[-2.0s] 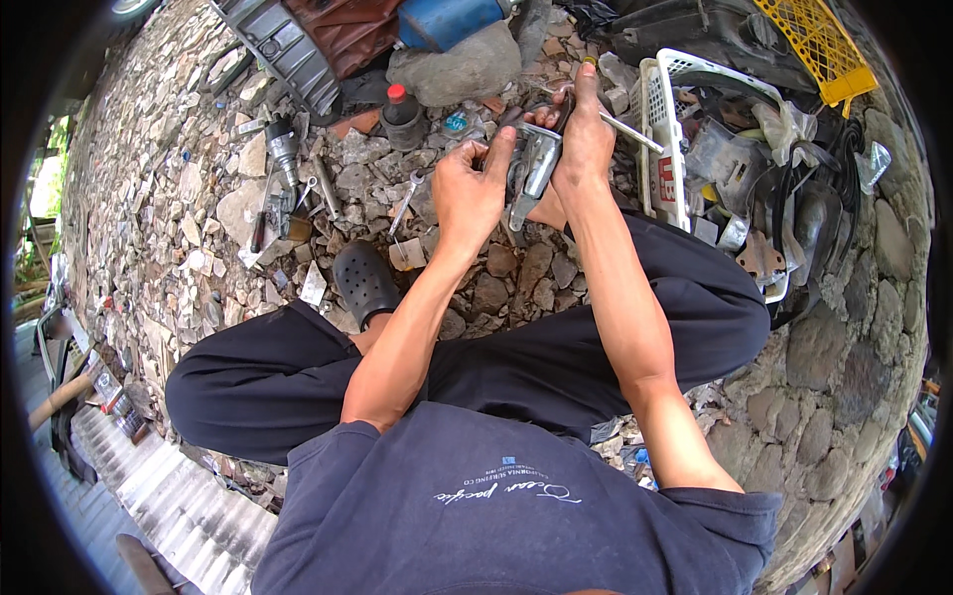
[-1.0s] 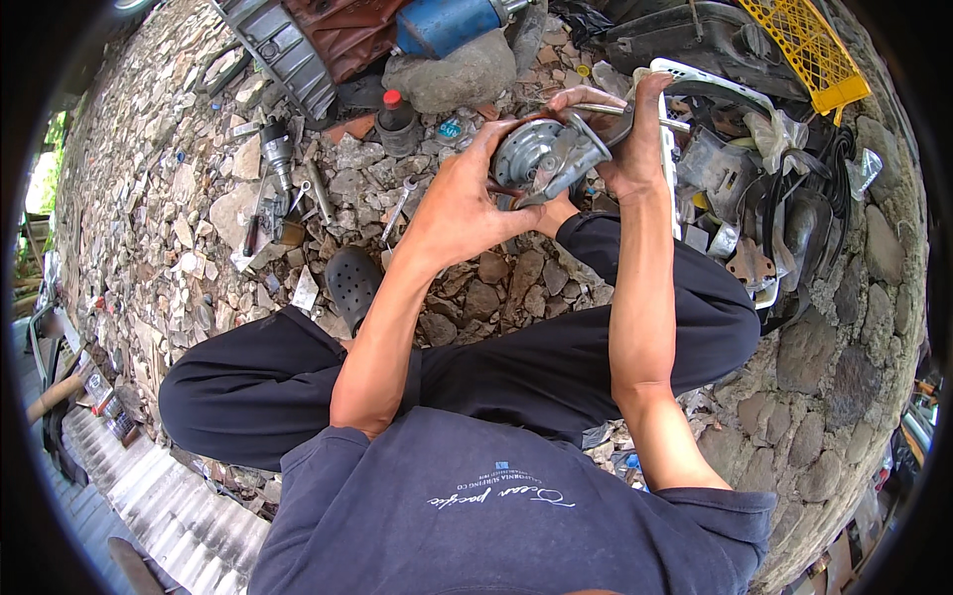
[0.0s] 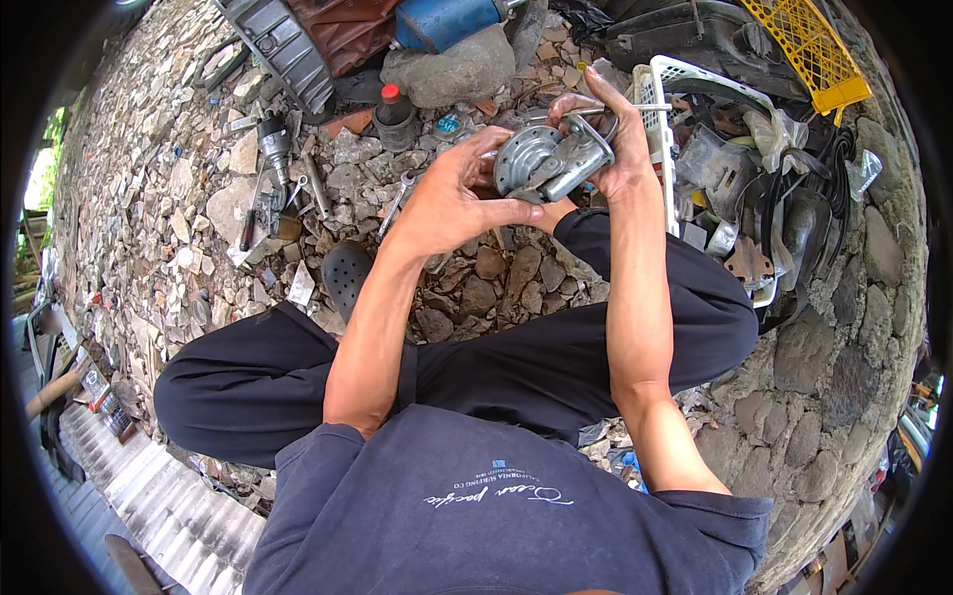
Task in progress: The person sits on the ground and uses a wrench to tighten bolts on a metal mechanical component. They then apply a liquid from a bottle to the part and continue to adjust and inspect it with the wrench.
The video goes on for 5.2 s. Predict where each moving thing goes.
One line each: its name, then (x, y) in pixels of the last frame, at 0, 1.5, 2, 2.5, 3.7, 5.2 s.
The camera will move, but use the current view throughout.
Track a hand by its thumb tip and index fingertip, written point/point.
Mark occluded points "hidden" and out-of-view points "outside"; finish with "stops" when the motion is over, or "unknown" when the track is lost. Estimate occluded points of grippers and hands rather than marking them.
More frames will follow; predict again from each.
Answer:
round gray metal pump with lever arm: (546, 161) (483, 149) (462, 155) (478, 177) (383, 169) (406, 181)
thin wire brush with metal handle: (610, 110) (568, 134) (565, 125) (564, 122) (484, 232) (526, 213)
left hand: (536, 213)/(529, 146) (380, 132)/(440, 130) (320, 138)/(413, 116) (344, 122)/(431, 143) (256, 125)/(354, 135) (257, 111)/(351, 136)
right hand: (595, 67)/(560, 105) (610, 104)/(541, 109) (662, 115)/(527, 112) (639, 90)/(536, 131) (441, 221)/(418, 197) (465, 199)/(440, 177)

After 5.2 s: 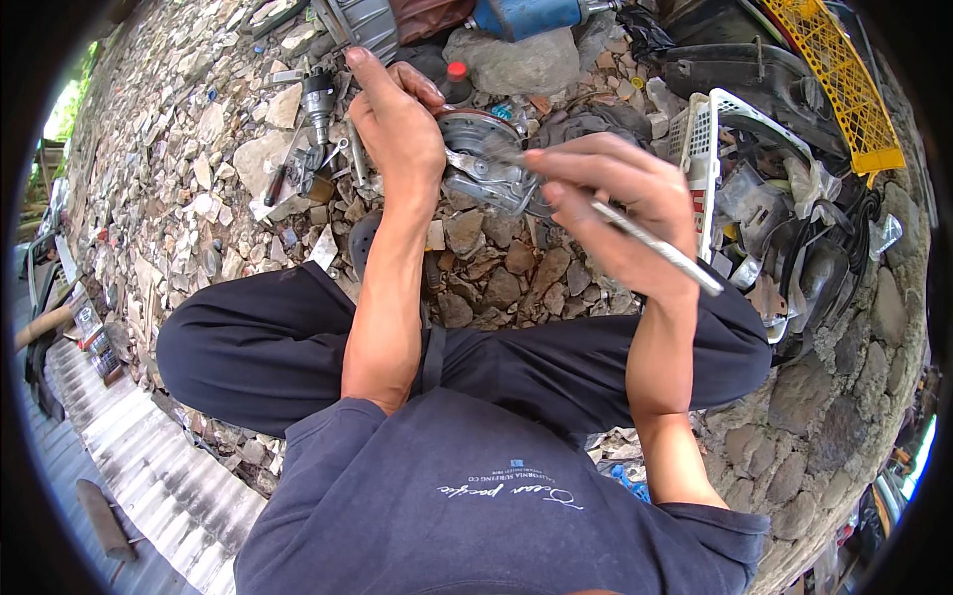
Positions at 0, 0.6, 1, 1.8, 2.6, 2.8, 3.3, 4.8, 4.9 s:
round gray metal pump with lever arm: (484, 161) (475, 157) (473, 153) (540, 136) (605, 150) (603, 151) (524, 104) (468, 87) (467, 86)
thin wire brush with metal handle: (614, 217) (578, 224) (658, 183) (653, 148) (696, 148) (680, 144) (641, 171) (622, 200) (604, 216)
left hand: (339, 53)/(430, 103) (349, 56)/(430, 112) (329, 70)/(410, 103) (498, 54)/(530, 91) (593, 114)/(626, 120) (565, 98)/(623, 126) (484, 62)/(524, 75) (397, 76)/(461, 35) (400, 77)/(472, 30)
right hand: (553, 191)/(537, 164) (512, 209)/(492, 185) (586, 127)/(571, 103) (625, 83)/(597, 128) (678, 88)/(633, 120) (676, 87)/(618, 113) (607, 138)/(618, 113) (598, 161)/(566, 121) (566, 171)/(549, 136)

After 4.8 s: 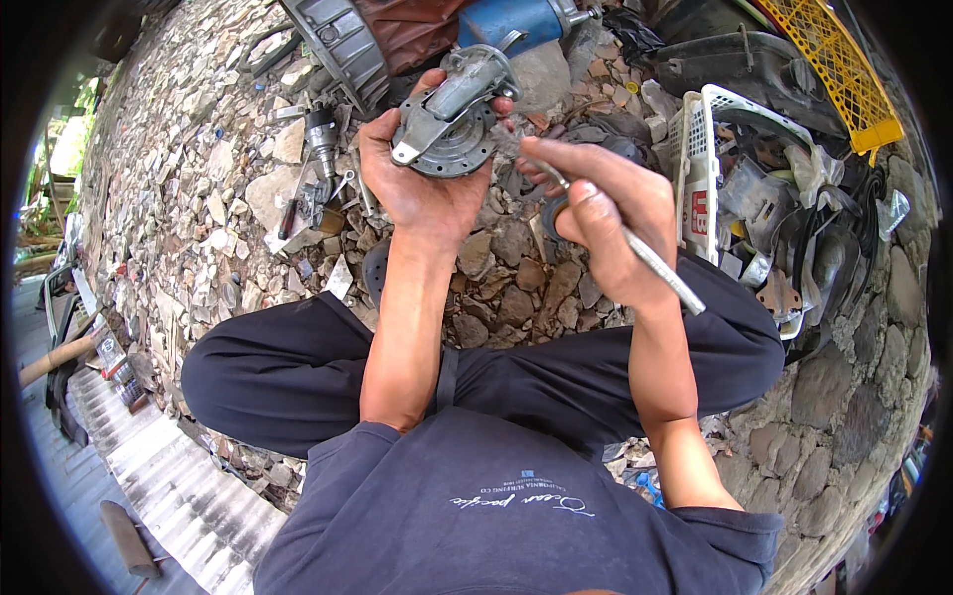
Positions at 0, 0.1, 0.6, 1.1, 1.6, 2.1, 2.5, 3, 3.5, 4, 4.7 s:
round gray metal pump with lever arm: (451, 119) (450, 119) (441, 125) (459, 130) (459, 132) (462, 132) (459, 134) (461, 131) (466, 134) (468, 136) (458, 132)
thin wire brush with metal handle: (603, 219) (586, 236) (581, 219) (586, 216) (568, 225) (596, 206) (572, 222) (603, 185) (587, 186) (587, 183) (585, 207)
left hand: (384, 115)/(439, 69) (386, 116)/(449, 63) (374, 119)/(438, 66) (390, 129)/(460, 81) (390, 130)/(445, 88) (389, 131)/(445, 86) (396, 131)/(450, 93) (396, 130)/(441, 90) (401, 132)/(458, 87) (397, 138)/(453, 91) (395, 127)/(456, 85)
right hand: (575, 183)/(542, 146) (546, 196)/(526, 164) (530, 180)/(533, 152) (522, 173)/(528, 160) (506, 173)/(508, 162) (523, 160)/(524, 151) (513, 167)/(510, 159) (538, 141)/(534, 137) (521, 147)/(515, 147) (522, 148)/(516, 148) (514, 171)/(512, 170)

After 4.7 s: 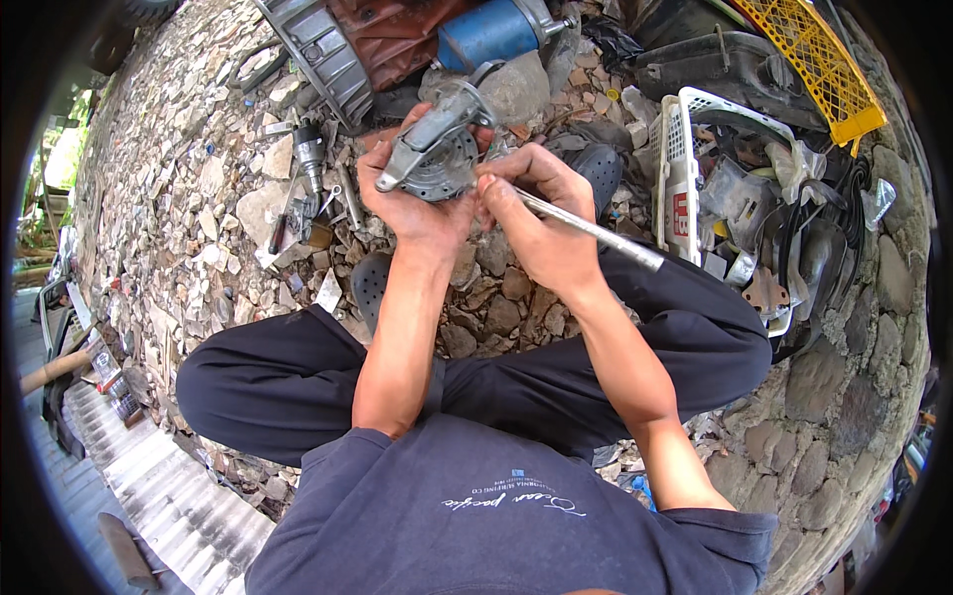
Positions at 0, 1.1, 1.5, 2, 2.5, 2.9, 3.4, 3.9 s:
round gray metal pump with lever arm: (435, 147) (430, 150) (426, 146) (434, 132) (436, 141) (443, 144) (471, 131) (471, 151)
thin wire brush with metal handle: (557, 214) (537, 246) (563, 211) (599, 188) (534, 226) (550, 216) (592, 180) (586, 198)
left hand: (375, 145)/(432, 102) (364, 148)/(421, 106) (362, 145)/(426, 98) (392, 125)/(451, 88) (384, 125)/(444, 98) (394, 129)/(431, 107) (418, 109)/(461, 112) (444, 116)/(458, 115)
right hand: (487, 183)/(485, 182) (475, 192)/(473, 184) (484, 180)/(480, 172) (527, 166)/(533, 134) (493, 180)/(488, 148) (496, 179)/(489, 150) (532, 148)/(527, 124) (523, 166)/(516, 134)

